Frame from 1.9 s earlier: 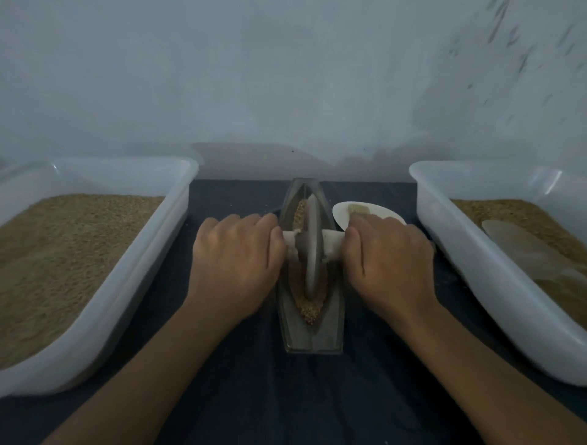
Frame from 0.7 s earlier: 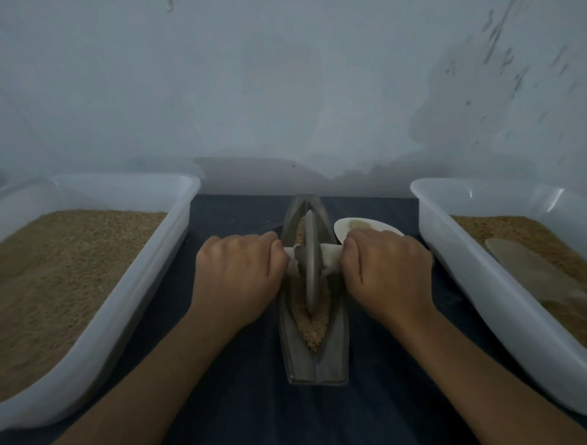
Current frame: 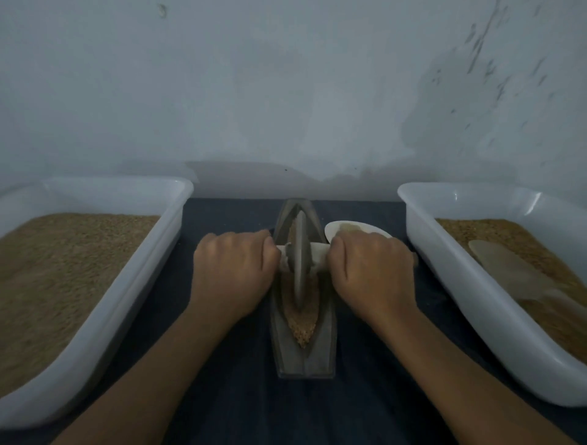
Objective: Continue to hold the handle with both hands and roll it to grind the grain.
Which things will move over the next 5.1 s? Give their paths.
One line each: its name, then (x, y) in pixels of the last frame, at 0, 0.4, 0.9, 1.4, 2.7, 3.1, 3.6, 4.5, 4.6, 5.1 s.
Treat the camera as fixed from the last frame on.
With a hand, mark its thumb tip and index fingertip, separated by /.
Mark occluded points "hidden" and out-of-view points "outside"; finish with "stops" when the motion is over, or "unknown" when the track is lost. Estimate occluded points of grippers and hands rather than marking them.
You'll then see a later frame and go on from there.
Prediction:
metal grinding wheel with wrapped wooden handle: (301, 258) (299, 243) (299, 251) (297, 237) (301, 236) (299, 264) (295, 234) (298, 230) (306, 248) (305, 244)
left hand: (263, 245)/(255, 268) (254, 239)/(253, 249) (255, 241)/(253, 258) (263, 227)/(255, 234) (267, 222)/(259, 234) (259, 250)/(249, 275) (267, 215)/(254, 240) (263, 218)/(253, 222) (262, 239)/(256, 249) (275, 226)/(257, 241)
right hand: (342, 235)/(348, 265) (336, 216)/(347, 247) (338, 223)/(345, 255) (334, 211)/(346, 243) (336, 210)/(345, 239) (341, 239)/(348, 266) (330, 207)/(344, 237) (330, 204)/(344, 233) (345, 228)/(351, 259) (344, 225)/(354, 253)

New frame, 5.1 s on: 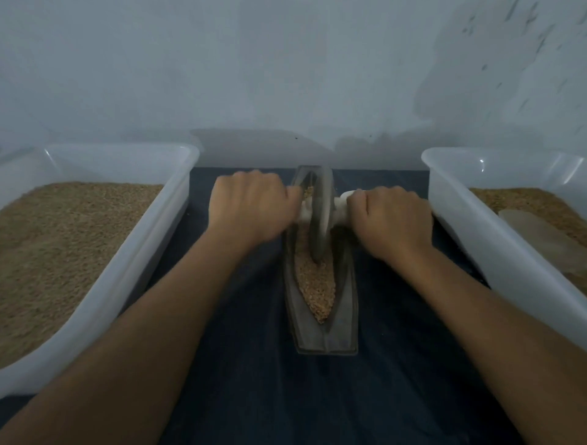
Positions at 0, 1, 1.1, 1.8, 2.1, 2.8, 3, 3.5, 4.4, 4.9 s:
metal grinding wheel with wrapped wooden handle: (321, 212) (320, 202) (321, 192) (322, 225) (309, 184) (315, 210) (318, 192) (326, 233) (319, 237) (309, 202)
left hand: (289, 191)/(269, 209) (290, 183)/(271, 191) (292, 160)/(272, 176) (267, 215)/(260, 227) (275, 169)/(262, 175) (271, 202)/(259, 208) (286, 167)/(268, 178) (279, 208)/(265, 235) (270, 221)/(261, 247) (275, 192)/(263, 195)
right hand: (363, 192)/(374, 222) (358, 182)/(367, 206) (356, 176)/(364, 198) (367, 204)/(374, 233) (346, 156)/(358, 186) (357, 183)/(368, 217) (356, 173)/(363, 197) (367, 214)/(368, 229) (361, 214)/(368, 239) (344, 169)/(359, 197)

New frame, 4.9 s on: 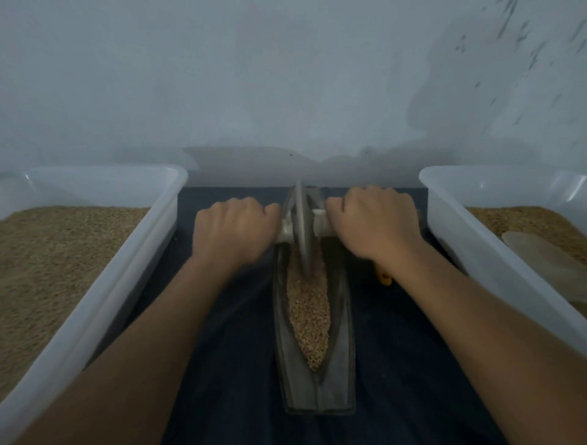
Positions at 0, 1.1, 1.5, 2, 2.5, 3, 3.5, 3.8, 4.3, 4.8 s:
metal grinding wheel with wrapped wooden handle: (303, 227) (317, 257) (308, 236) (311, 264) (309, 221) (316, 272) (311, 217) (316, 261) (308, 217) (315, 269)
left hand: (267, 216)/(254, 219) (263, 240)/(252, 259) (263, 229)/(257, 233) (260, 244)/(248, 271) (268, 202)/(258, 214) (262, 251)/(250, 278) (275, 187)/(258, 208) (265, 239)/(254, 267) (271, 197)/(262, 207) (261, 249)/(250, 276)
right hand: (339, 192)/(356, 220) (359, 228)/(366, 259) (349, 208)/(363, 242) (358, 235)/(367, 262) (348, 196)/(361, 227) (363, 251)/(366, 263) (350, 197)/(360, 217) (361, 234)/(366, 262) (347, 193)/(359, 224) (359, 245)/(363, 263)

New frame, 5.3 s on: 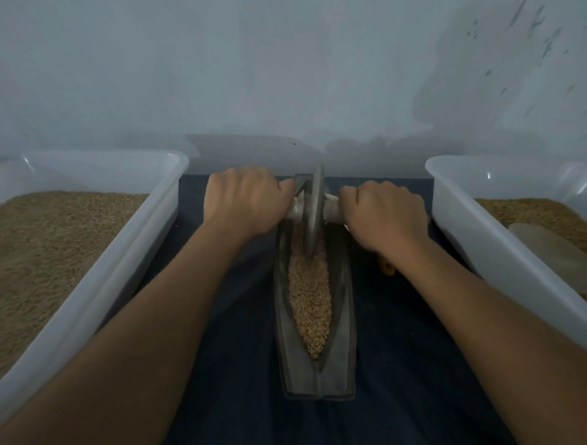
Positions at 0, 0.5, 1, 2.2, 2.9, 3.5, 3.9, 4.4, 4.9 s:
metal grinding wheel with wrapped wooden handle: (315, 209) (310, 255) (304, 203) (307, 227) (309, 212) (311, 254) (307, 212) (316, 261) (310, 220)
left hand: (280, 176)/(262, 197) (258, 237)/(246, 261) (272, 187)/(255, 199) (267, 215)/(257, 225) (272, 196)/(259, 207) (259, 236)/(250, 264) (270, 193)/(254, 205) (262, 241)/(251, 266) (261, 208)/(254, 221)
right hand: (355, 185)/(365, 218) (359, 227)/(368, 254) (339, 174)/(353, 199) (349, 196)/(364, 231) (345, 184)/(361, 213) (360, 231)/(369, 251) (348, 180)/(364, 220) (369, 242)/(373, 259) (352, 193)/(365, 230)

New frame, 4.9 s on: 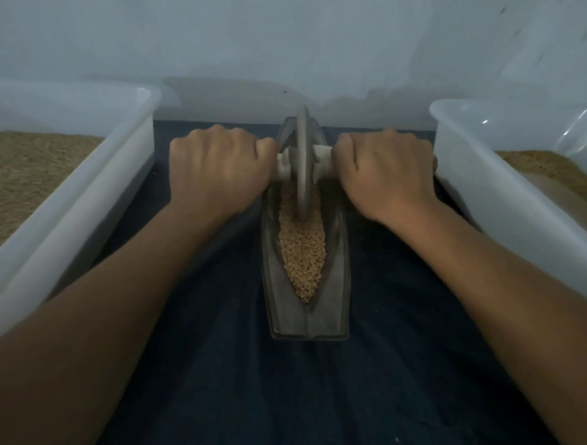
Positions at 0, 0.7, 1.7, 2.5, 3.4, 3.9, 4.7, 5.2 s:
metal grinding wheel with wrapped wooden handle: (304, 163) (303, 165) (301, 155) (308, 164) (305, 167) (306, 189) (306, 175) (304, 174)
left hand: (248, 147)/(241, 165) (249, 147)/(239, 170) (248, 135)/(245, 149) (265, 150)/(245, 163) (257, 152)/(242, 169) (250, 169)/(238, 196) (251, 156)/(241, 181) (249, 162)/(239, 183)
right hand: (351, 132)/(363, 175) (354, 134)/(363, 177) (351, 123)/(360, 162) (355, 142)/(360, 172) (354, 141)/(360, 172) (355, 166)/(359, 184) (356, 156)/(358, 176) (352, 152)/(354, 175)

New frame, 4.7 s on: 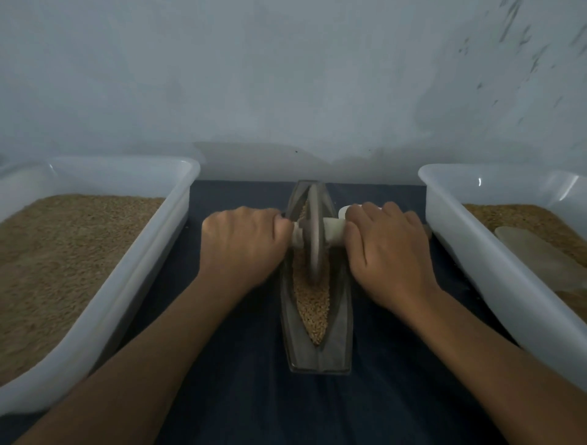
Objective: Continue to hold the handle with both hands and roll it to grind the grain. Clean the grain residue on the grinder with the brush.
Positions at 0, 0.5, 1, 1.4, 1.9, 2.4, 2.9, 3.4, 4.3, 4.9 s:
metal grinding wheel with wrapped wooden handle: (315, 232) (313, 231) (317, 246) (314, 230) (316, 250) (312, 211) (314, 246) (304, 232) (277, 214) (263, 209)
small brush with orange handle: (373, 232) (373, 232) (373, 232) (373, 232) (373, 232) (373, 232) (373, 232) (373, 232) (380, 207) (340, 202)
left hand: (269, 216)/(261, 236) (268, 221)/(259, 238) (270, 230)/(263, 252) (265, 220)/(259, 240) (270, 235)/(263, 258) (276, 191)/(263, 214) (271, 231)/(264, 254) (253, 215)/(252, 260) (229, 213)/(231, 252) (230, 222)/(237, 250)
right hand: (354, 217)/(357, 233) (351, 215)/(353, 232) (357, 237)/(356, 245) (354, 222)/(354, 232) (358, 251)/(357, 253) (347, 195)/(354, 220) (356, 238)/(356, 250) (393, 257)/(401, 265) (383, 217)/(383, 214) (338, 204)/(337, 209)

